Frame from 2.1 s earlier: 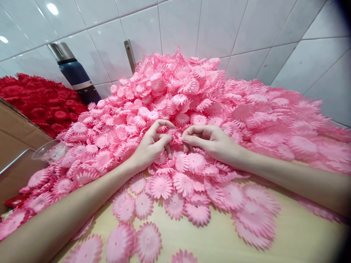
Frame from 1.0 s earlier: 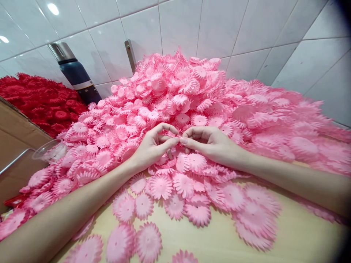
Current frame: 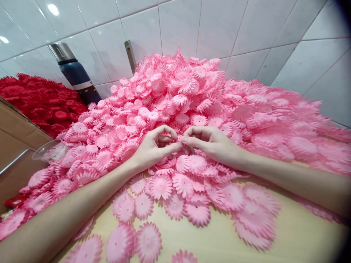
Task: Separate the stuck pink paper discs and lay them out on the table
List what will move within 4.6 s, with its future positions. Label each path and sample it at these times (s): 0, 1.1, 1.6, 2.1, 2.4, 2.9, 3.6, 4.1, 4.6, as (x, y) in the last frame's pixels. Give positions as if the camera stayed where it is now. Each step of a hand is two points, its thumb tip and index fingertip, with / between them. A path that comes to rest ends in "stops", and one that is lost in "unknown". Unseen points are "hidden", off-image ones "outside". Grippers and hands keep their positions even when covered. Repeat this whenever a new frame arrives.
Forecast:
right hand: (180, 140)/(184, 147) (178, 146)/(182, 149) stops

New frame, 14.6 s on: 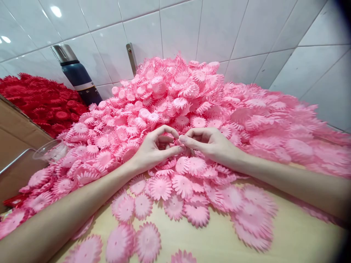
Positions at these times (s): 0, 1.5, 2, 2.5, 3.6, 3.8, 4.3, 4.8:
left hand: (184, 148)/(178, 140) (182, 144)/(179, 140) (185, 148)/(180, 141) (178, 139)/(179, 139) (183, 145)/(175, 140) (183, 145)/(175, 140) (184, 147)/(177, 141) (179, 140)/(176, 136)
right hand: (178, 143)/(184, 150) (181, 140)/(185, 148) (179, 143)/(180, 149) (178, 150)/(178, 149) (181, 141)/(182, 147) (179, 142)/(182, 149) (179, 146)/(182, 150) (185, 137)/(186, 145)

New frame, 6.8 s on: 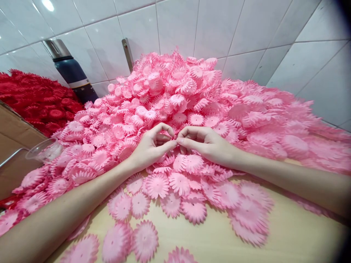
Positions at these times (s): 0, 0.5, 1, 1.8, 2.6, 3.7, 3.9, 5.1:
left hand: (180, 143)/(173, 138) (180, 143)/(173, 138) (180, 142)/(173, 139) (180, 143)/(174, 138) (181, 143)/(174, 139) (181, 143)/(174, 136) (182, 146)/(174, 139) (177, 136)/(173, 135)

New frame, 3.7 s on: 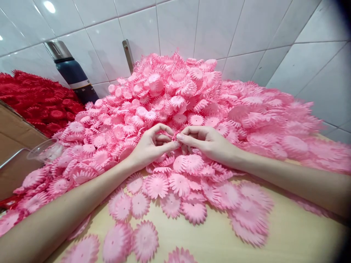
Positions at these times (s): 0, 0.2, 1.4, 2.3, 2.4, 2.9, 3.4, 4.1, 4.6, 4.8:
left hand: (180, 143)/(173, 137) (182, 146)/(174, 140) (177, 137)/(173, 135) stops

